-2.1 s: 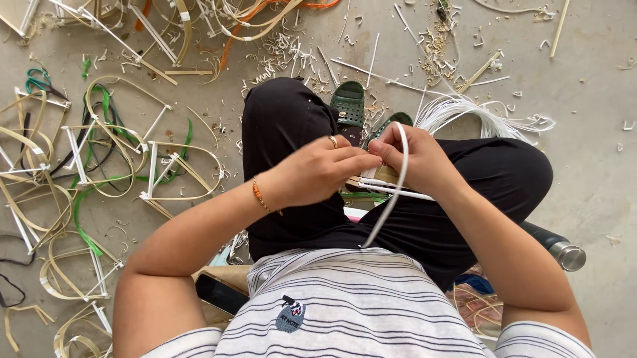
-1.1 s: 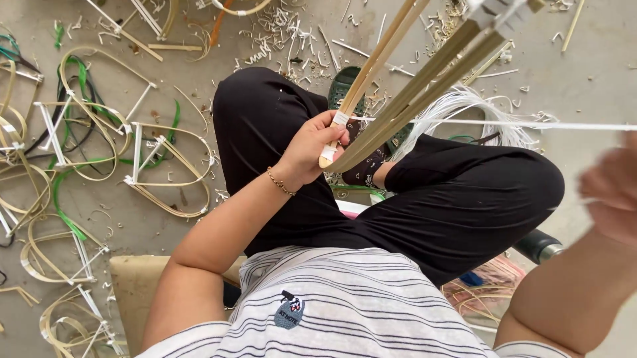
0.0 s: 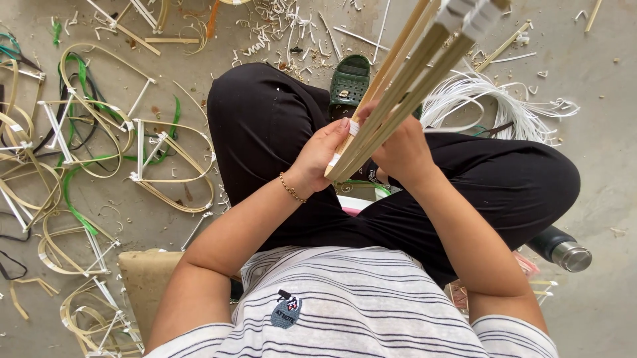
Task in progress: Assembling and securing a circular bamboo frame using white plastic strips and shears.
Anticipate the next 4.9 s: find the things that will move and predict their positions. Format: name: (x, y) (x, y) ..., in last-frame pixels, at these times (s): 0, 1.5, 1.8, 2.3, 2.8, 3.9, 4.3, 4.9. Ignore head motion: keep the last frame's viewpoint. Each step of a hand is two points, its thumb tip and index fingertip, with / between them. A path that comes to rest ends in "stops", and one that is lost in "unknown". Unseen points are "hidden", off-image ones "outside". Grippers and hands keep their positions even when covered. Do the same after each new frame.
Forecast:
U-shaped bamboo frame with white crossbars: (398, 89) (406, 97) (404, 97) (415, 90) (461, 110) (366, 70) (363, 80) (356, 119)
white plastic binding strip: (355, 126) (421, 172) (444, 138) (425, 96) (420, 106) (411, 235) (420, 137) (462, 157)
left hand: (344, 122)/(361, 128) (344, 116)/(358, 128) (347, 118)/(364, 126) (342, 114)/(357, 124) (346, 115)/(361, 125) (373, 119)/(384, 114) (378, 119)/(391, 123) (407, 75)/(416, 92)
right hand: (361, 127)/(364, 113) (362, 125)/(366, 119) (369, 124)/(368, 115) (365, 130)/(379, 130) (349, 137)/(360, 139) (410, 165)/(404, 152) (404, 177)/(385, 182) (595, 213)/(566, 212)

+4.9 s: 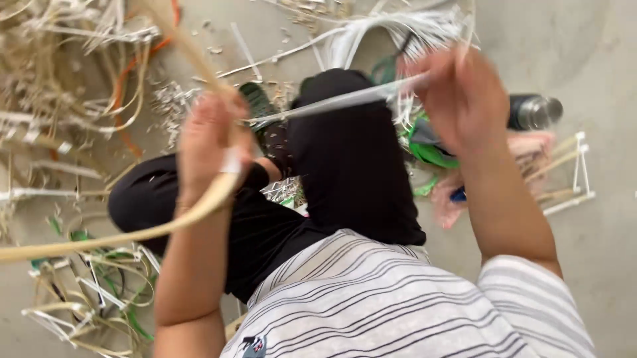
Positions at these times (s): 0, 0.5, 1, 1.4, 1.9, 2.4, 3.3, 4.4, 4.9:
U-shaped bamboo frame with white crossbars: (204, 164) (211, 95) (214, 64) (230, 52) (205, 13) (199, 83) (255, 97) (265, 176) (259, 177)
white plastic binding strip: (338, 102) (262, 102) (328, 70) (353, 79) (307, 23) (301, 42) (291, 146) (202, 172) (308, 179)
teal-handled scissors: (390, 62) (395, 93) (396, 145) (355, 104) (385, 116) hidden hidden hidden hidden
left hand: (209, 98)/(231, 101) (221, 76)/(227, 66) (297, 38)/(299, 33) (320, 51)/(321, 53) (206, 72)/(204, 56) (209, 106)/(199, 110) (264, 137)/(260, 133) (245, 197)/(247, 190) (244, 207)/(242, 201)
right hand: (465, 60)/(441, 80) (381, 104)/(397, 100) (380, 139)/(395, 118) (342, 107)/(355, 85) (384, 126)/(393, 104) (315, 76)/(315, 72) (384, 104)/(388, 122) (291, 135)/(289, 136) (401, 275)/(402, 293)

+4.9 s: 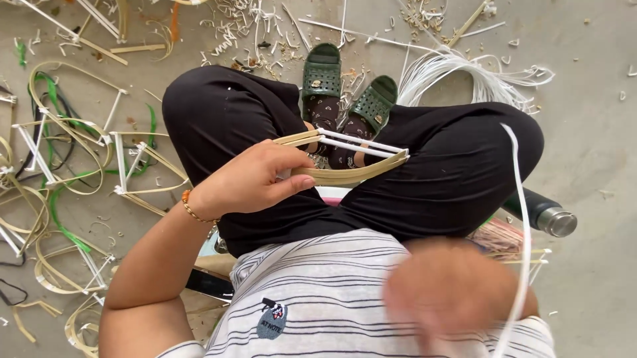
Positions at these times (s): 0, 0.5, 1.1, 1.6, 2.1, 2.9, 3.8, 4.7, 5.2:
U-shaped bamboo frame with white crossbars: (343, 164) (339, 155) (349, 153) (341, 152) (342, 150) (361, 159) (348, 150) (357, 156) (356, 152)
white plastic binding strip: (524, 229) (450, 207) (409, 237) (380, 135) (341, 276) (359, 109) (309, 265) (336, 75) (320, 269)
left hand: (313, 183)/(308, 175) (324, 190)/(320, 189) (323, 139)/(317, 155) (330, 167)/(330, 141) (331, 166)/(330, 145) (338, 169)/(345, 151) (336, 156)/(339, 137) (335, 169)/(343, 152) (337, 159)/(336, 141)
right hand: (511, 349)/outside (369, 175)/(370, 172) (418, 324)/(416, 318) (389, 128)/(402, 113) (339, 164)/(338, 170) (357, 122)/(362, 122) (339, 195)/(344, 186) (346, 124)/(354, 136) (333, 194)/(345, 184)

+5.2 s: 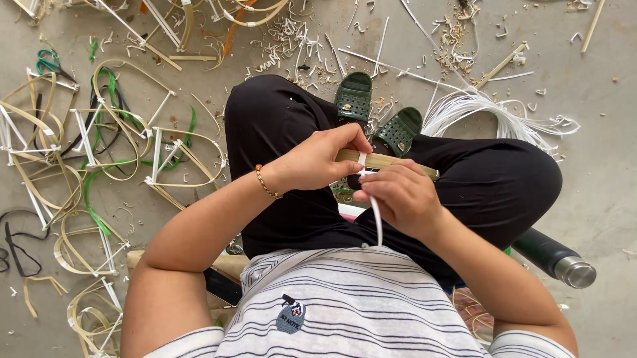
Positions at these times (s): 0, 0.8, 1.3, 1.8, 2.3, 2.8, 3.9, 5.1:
U-shaped bamboo frame with white crossbars: (380, 163) (373, 165) (374, 170) (387, 167) (443, 136) (418, 96) (393, 99) (384, 96)
white plastic binding strip: (377, 219) (376, 153) (379, 157) (395, 85) (376, 133) (368, 125) (372, 104) (356, 116)
left hand: (362, 167)/(363, 151) (361, 170)/(368, 152) (363, 177)/(366, 159) (355, 158)/(379, 148) (359, 129)/(369, 129) (342, 116)/(357, 127) stops
right hand: (355, 197)/(368, 188) (391, 148)/(395, 145) (385, 150)/(391, 155) (371, 136)/(374, 150) (397, 124)/(389, 123) (388, 113)/(388, 108) (359, 120)/(364, 115) (361, 124)/(363, 115)

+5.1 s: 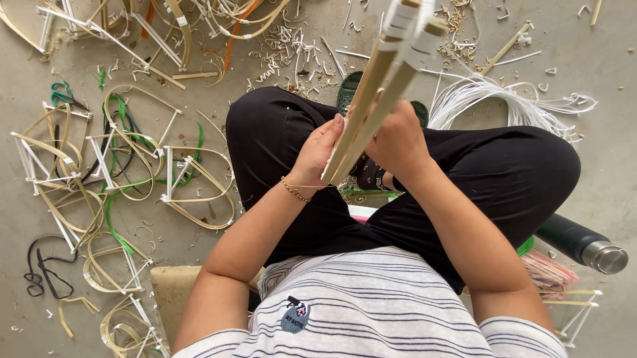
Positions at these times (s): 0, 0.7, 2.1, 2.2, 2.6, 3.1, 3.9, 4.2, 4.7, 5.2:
U-shaped bamboo frame with white crossbars: (376, 94) (392, 100) (379, 89) (356, 88) (341, 94) (352, 122) (394, 100) (422, 63) (430, 52) (454, 69)
white plastic binding strip: (348, 119) (364, 102) (385, 188) (376, 181) (360, 186) (404, 197) (465, 148) (503, 139) hidden hidden
teal-handled scissors: hidden hidden hidden hidden hidden hidden (426, 186) (448, 189) (458, 168) hidden
left hand: (337, 118)/(355, 126) (332, 114)/(352, 125) (356, 124)/(372, 122) (363, 138)/(375, 123) (360, 124)/(375, 128) (387, 150)/(397, 159) (436, 90)/(445, 79) (463, 80)/(467, 86) (470, 91)/(476, 99) (406, 61)/(399, 15)
right hand: (355, 126)/(355, 117) (351, 124)/(358, 123) (427, 196)/(414, 203) (383, 172)/(391, 148) (354, 189)/(351, 175) (422, 225)/(411, 233) (433, 197)/(440, 179) (433, 192)/(452, 180) (443, 155)/(463, 137) (527, 127)/(530, 105)

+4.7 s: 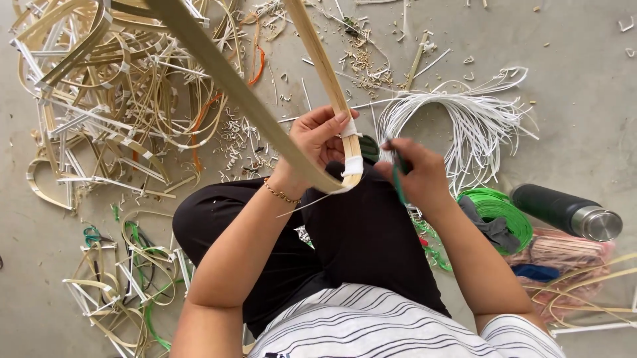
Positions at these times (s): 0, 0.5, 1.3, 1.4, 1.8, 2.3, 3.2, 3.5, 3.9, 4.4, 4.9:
U-shaped bamboo frame with white crossbars: (294, 104) (321, 106) (309, 173) (311, 172) (281, 176) (311, 186) (254, 172) (255, 185) (246, 196) (235, 210) (269, 242)
teal-handled scissors: (398, 171) hidden hidden hidden hidden hidden (439, 157) (439, 157) (439, 157) (439, 157) hidden
red-handled pruning shears: (423, 242) (423, 242) (423, 242) (423, 242) (423, 242) (423, 242) (423, 242) (423, 242) (418, 206) (483, 248) (413, 220)
left hand: (342, 115)/(355, 117) (278, 119)/(264, 89) (231, 154)/(195, 133) (234, 153)/(201, 130) (203, 164)/(225, 150) (205, 171)/(250, 158) (297, 130)/(301, 127) (286, 136)/(293, 132) (288, 153)/(293, 150) (303, 160)/(309, 161) (318, 189)/(330, 159)
right hand: (376, 166)/(388, 143) (429, 112)/(431, 90) (358, 142)/(356, 110) (361, 149)/(360, 115) (319, 196)/(316, 153) (380, 141)/(375, 115) (410, 200)/(414, 197) (401, 218)/(419, 196) (413, 216)/(414, 188) (474, 258)/(470, 272) (435, 249)/(442, 233)

